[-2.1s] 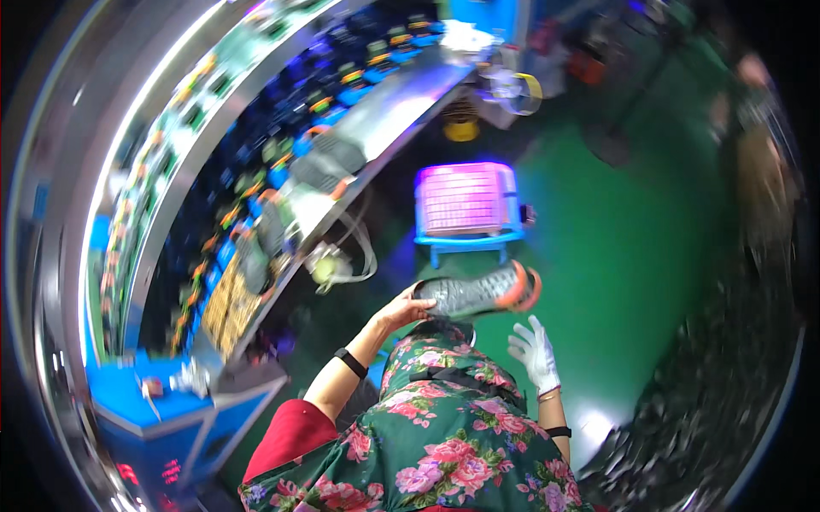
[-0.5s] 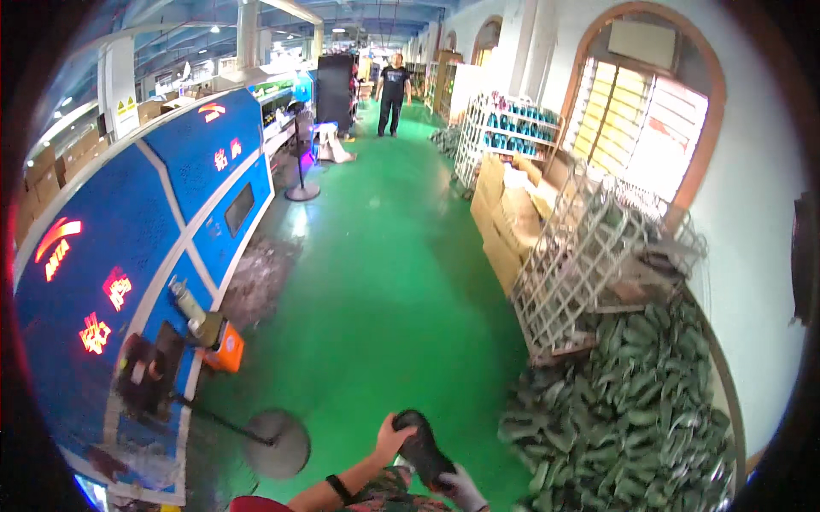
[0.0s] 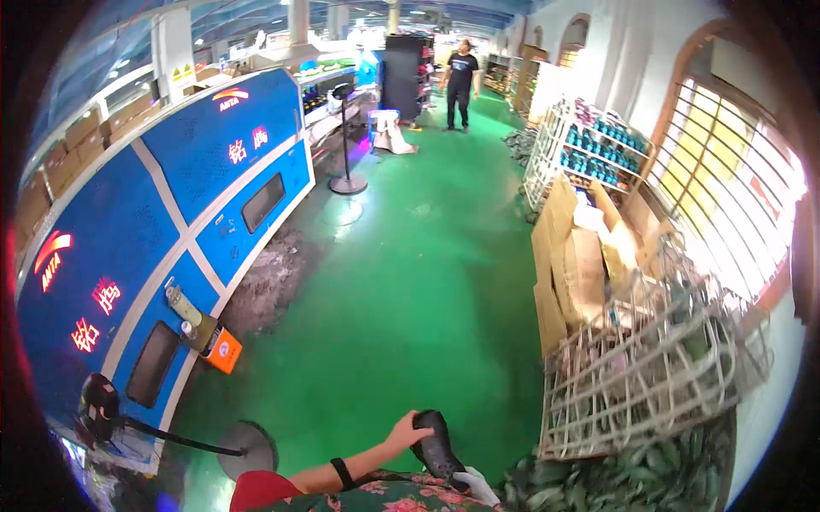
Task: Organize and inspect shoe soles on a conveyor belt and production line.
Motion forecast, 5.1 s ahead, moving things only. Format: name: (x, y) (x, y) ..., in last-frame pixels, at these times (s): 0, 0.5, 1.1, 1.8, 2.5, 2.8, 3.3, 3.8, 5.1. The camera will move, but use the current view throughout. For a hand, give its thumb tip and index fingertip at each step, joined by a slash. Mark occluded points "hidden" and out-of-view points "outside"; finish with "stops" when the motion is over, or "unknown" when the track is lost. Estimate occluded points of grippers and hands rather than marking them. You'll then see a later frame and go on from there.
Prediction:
black shoe sole with orange heel: (437, 449) (467, 291) (509, 192) (486, 139) (472, 113) (471, 110) (485, 101) (481, 96) (485, 76)
left hand: (434, 430)/(422, 416) (461, 276)/(454, 271) (502, 192)/(492, 195) (488, 143)/(484, 147) (477, 114)/(473, 117) (475, 112)/(473, 114) (487, 102)/(484, 103) (482, 97)/(482, 99) (481, 62)/(484, 63)
right hand: (457, 474)/(455, 469) (467, 300)/(460, 287) (509, 191)/(505, 194) (490, 137)/(487, 137) (483, 114)/(479, 116) (479, 108)/(476, 112) (487, 101)/(486, 103) (484, 95)/(484, 98) (486, 76)/(485, 78)

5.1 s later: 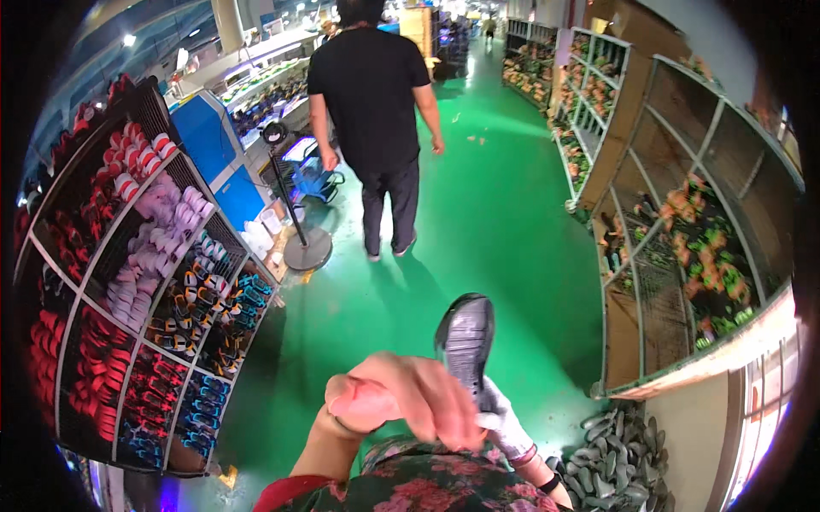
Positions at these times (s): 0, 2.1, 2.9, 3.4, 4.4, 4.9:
black shoe sole with orange heel: (466, 349) (459, 51) (425, 40) (404, 40) (371, 33) (358, 45)
left hand: (318, 409)/(408, 439) (472, 28)/(479, 28) (421, 67)/(418, 70) (408, 61)/(402, 67) (372, 56)/(368, 59) (361, 58)/(358, 61)
right hand: (469, 417)/(465, 370) (463, 81)/(459, 83) (430, 65)/(427, 66) (409, 59)/(408, 62) (374, 54)/(372, 55) (359, 64)/(359, 67)

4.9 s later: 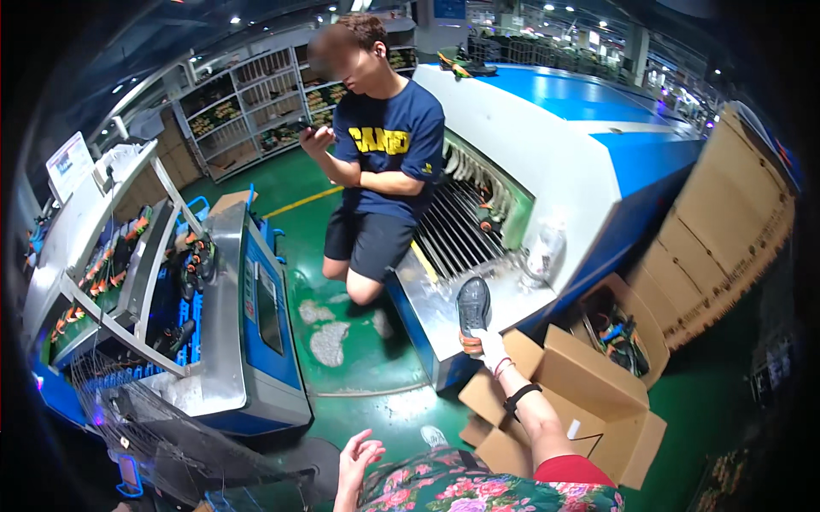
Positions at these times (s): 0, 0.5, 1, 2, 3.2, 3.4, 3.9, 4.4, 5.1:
black shoe sole with orange heel: (474, 314) (458, 287) (465, 320) (465, 320) hidden hidden hidden hidden hidden
left hand: (375, 448)/(369, 433) (383, 440)/(373, 428) (412, 505)/(392, 493) outside unknown
right hand: (473, 333)/(475, 332) (492, 307)/(484, 311) (465, 391)/(467, 390) outside outside unknown

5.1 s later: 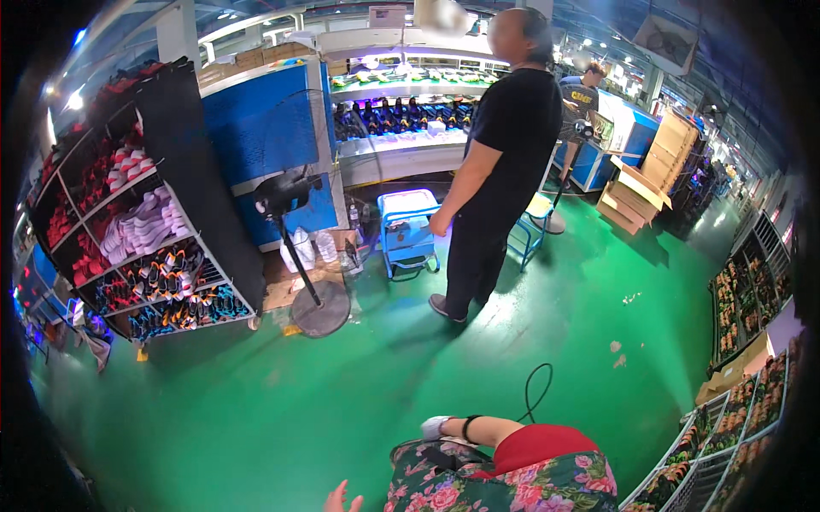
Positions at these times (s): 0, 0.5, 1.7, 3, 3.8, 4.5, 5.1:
left hand: (362, 495)/(346, 477) (257, 503)/(247, 490) (95, 450)/(96, 445) unknown
right hand: (426, 441)/(429, 438) (317, 445)/(322, 442) (142, 441)/(146, 438) (76, 403)/(79, 404) (71, 394)/(74, 395) (61, 387)/(63, 387) (53, 373)/(55, 373)

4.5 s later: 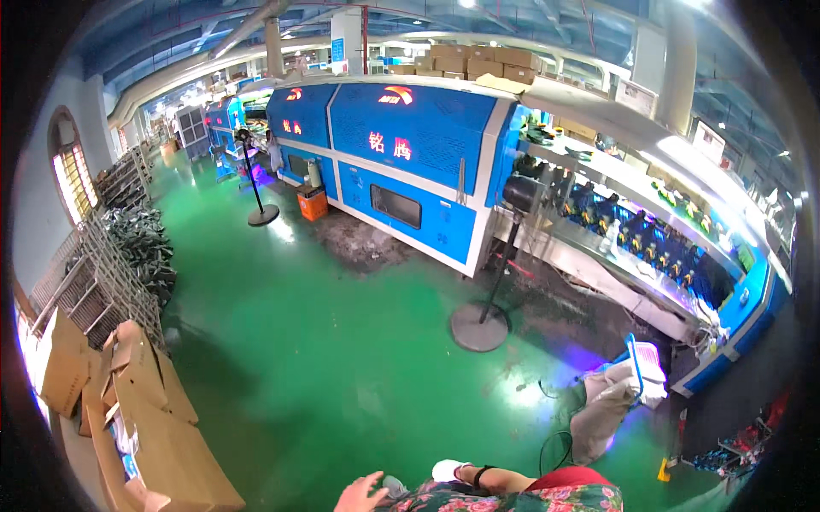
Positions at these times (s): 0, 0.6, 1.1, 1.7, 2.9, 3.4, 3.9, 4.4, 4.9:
left hand: (380, 493)/(372, 475) (276, 367)/(276, 357) (220, 307)/(223, 305) (186, 257)/(189, 260) (156, 201)/(156, 201) (154, 191)/(155, 190) (150, 188)/(151, 188) (136, 184)/(138, 184) (130, 186)/(132, 183)
right hand: (426, 471)/(428, 470) (345, 383)/(352, 385) (276, 340)/(281, 341) (223, 283)/(227, 284) (140, 195)/(139, 196) (141, 187)/(139, 186) (135, 183)/(133, 182) (125, 183)/(124, 182) (122, 182)/(120, 182)

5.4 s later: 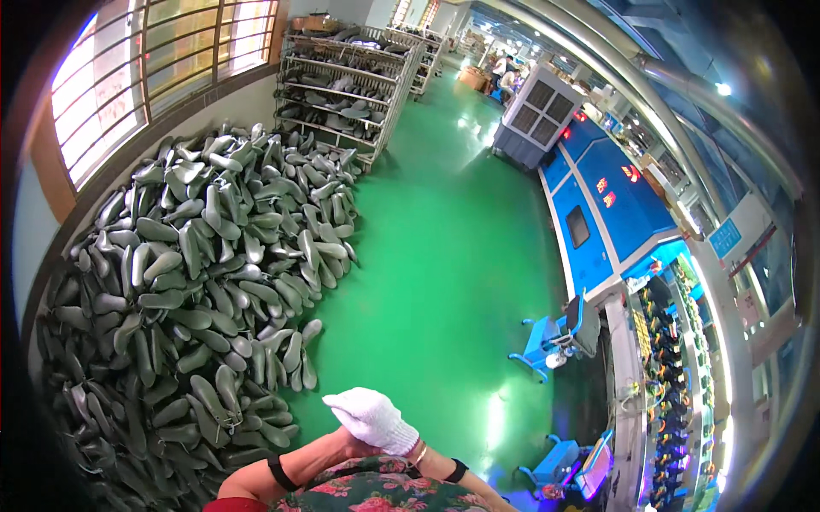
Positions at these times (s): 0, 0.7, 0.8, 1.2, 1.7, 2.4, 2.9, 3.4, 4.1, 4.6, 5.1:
left hand: (389, 414)/(407, 422) (477, 371)/(488, 379) (488, 369)/(498, 378) (487, 338)/(495, 343) (454, 256)/(461, 261) (453, 222)/(456, 226) (431, 186)/(433, 190) (439, 190)/(442, 196) (437, 185)/(440, 190) (430, 185)/(434, 192) (451, 212)/(452, 220)
right hand: (338, 410)/(329, 400) (473, 343)/(471, 336) (483, 341)/(482, 333) (478, 309)/(475, 304) (437, 225)/(433, 223) (435, 192)/(430, 191) (415, 157)/(412, 155) (428, 155)/(427, 151) (420, 158)/(419, 155) (413, 159)/(410, 156) (440, 171)/(440, 168)

